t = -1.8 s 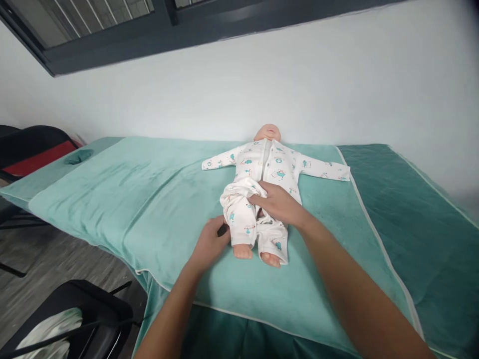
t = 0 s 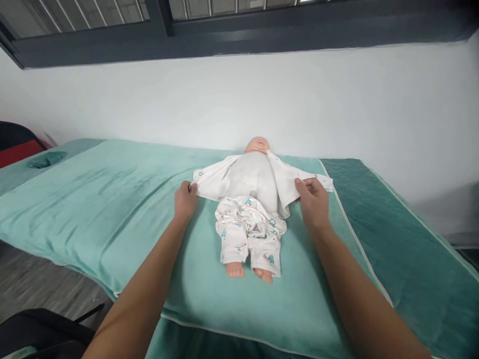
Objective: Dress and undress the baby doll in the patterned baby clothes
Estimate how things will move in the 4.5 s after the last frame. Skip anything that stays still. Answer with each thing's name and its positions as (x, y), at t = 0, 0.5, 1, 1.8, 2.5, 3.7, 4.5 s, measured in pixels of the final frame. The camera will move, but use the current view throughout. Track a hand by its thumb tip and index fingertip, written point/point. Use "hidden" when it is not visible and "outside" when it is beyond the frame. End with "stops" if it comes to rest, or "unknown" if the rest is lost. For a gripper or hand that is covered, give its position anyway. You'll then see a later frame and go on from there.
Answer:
left hand: (195, 185)/(195, 190) (195, 192)/(195, 194) (225, 200)/(226, 201) (224, 219)/(220, 217) (223, 203)/(226, 206) (220, 199)/(214, 202) (231, 195)/(227, 197)
right hand: (297, 179)/(302, 188) (329, 213)/(336, 221) (269, 211)/(275, 217) (276, 222)/(281, 223) (274, 209)/(278, 215) (285, 204)/(286, 204) (269, 188)/(271, 193)

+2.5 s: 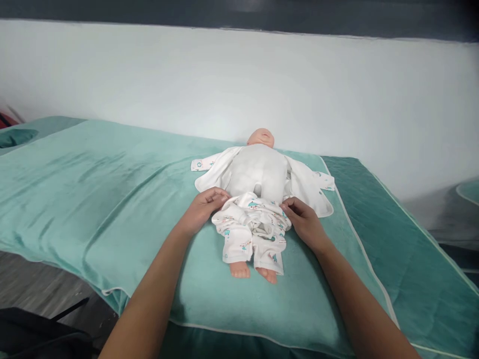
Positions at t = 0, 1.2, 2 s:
left hand: (229, 198)/(230, 201) (226, 194)/(217, 196) (236, 189)/(231, 191)
right hand: (281, 206)/(284, 212) (293, 201)/(293, 201) (277, 184)/(277, 189)

